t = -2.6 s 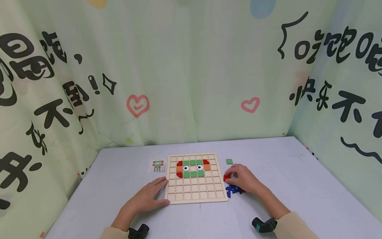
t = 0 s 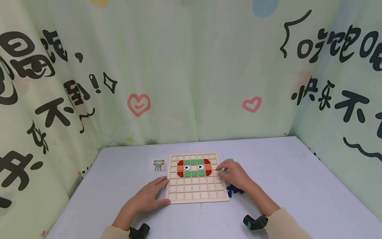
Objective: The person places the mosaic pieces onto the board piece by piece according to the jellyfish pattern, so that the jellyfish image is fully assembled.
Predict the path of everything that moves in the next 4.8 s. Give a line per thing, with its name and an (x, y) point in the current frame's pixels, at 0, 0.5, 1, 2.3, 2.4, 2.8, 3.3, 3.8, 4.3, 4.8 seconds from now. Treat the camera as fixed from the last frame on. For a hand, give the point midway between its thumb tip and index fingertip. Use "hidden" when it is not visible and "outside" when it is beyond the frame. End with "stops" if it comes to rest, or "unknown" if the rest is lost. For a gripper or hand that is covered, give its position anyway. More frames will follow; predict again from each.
red quarter-circle tile: (246, 180) (246, 180) (246, 181) (218, 176) (214, 177) (206, 179) (201, 179) stops
right hand: (221, 171) (238, 174) (249, 179) (220, 175) (217, 176) (210, 179) (207, 180) (212, 178) (226, 178) (242, 181)

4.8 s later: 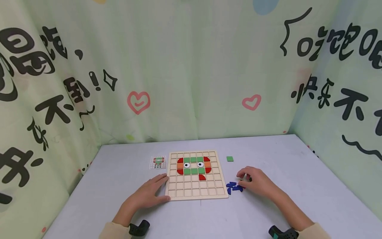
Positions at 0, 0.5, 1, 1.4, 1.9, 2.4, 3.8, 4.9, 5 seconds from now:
red quarter-circle tile: (241, 182) (240, 181) (232, 176) (232, 176) (232, 176) (222, 173) (189, 178) stops
right hand: (241, 179) (244, 179) (236, 173) (238, 173) (236, 174) (227, 172) (196, 177) (203, 174) (206, 172)

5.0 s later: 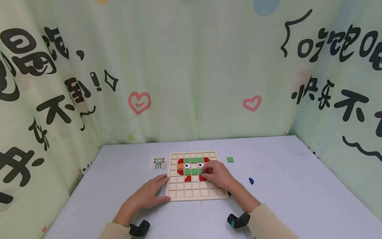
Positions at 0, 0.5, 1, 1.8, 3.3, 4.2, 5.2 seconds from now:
green square tile: (230, 159) (230, 160) (231, 160) (227, 163) (196, 178) stops
right hand: (207, 173) (224, 165) (231, 162) (233, 162) (203, 177) (212, 173) (245, 177)

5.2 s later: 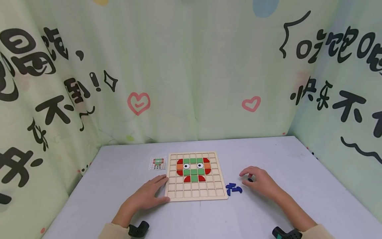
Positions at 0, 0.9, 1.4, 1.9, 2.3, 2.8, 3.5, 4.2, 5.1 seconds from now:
blue semicircle tile: (250, 180) (246, 181) (241, 182) (240, 181) (239, 182) (229, 178) (210, 180) (204, 184) (203, 185)
right hand: (244, 178) (251, 180) (246, 181) (243, 181) (241, 182) (232, 178) (213, 180) (207, 183) (210, 181)

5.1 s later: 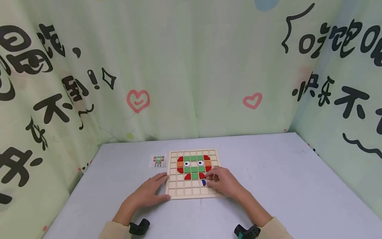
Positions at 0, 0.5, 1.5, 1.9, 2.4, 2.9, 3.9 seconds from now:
blue semicircle tile: hidden hidden (241, 190) (240, 191) (239, 189) (229, 187) (207, 188)
right hand: (210, 179) (223, 179) (244, 189) (243, 191) (242, 189) (231, 186) (210, 188)

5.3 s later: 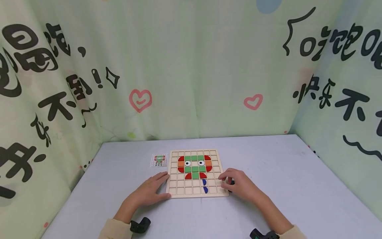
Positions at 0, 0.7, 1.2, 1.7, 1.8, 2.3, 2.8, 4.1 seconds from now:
blue semicircle tile: (233, 182) (233, 182) (234, 181) (233, 180) (233, 180) (232, 178) (223, 179) (202, 182)
right hand: (224, 181) (236, 180) (238, 180) (236, 179) (235, 178) (235, 178) (226, 179) (205, 181)

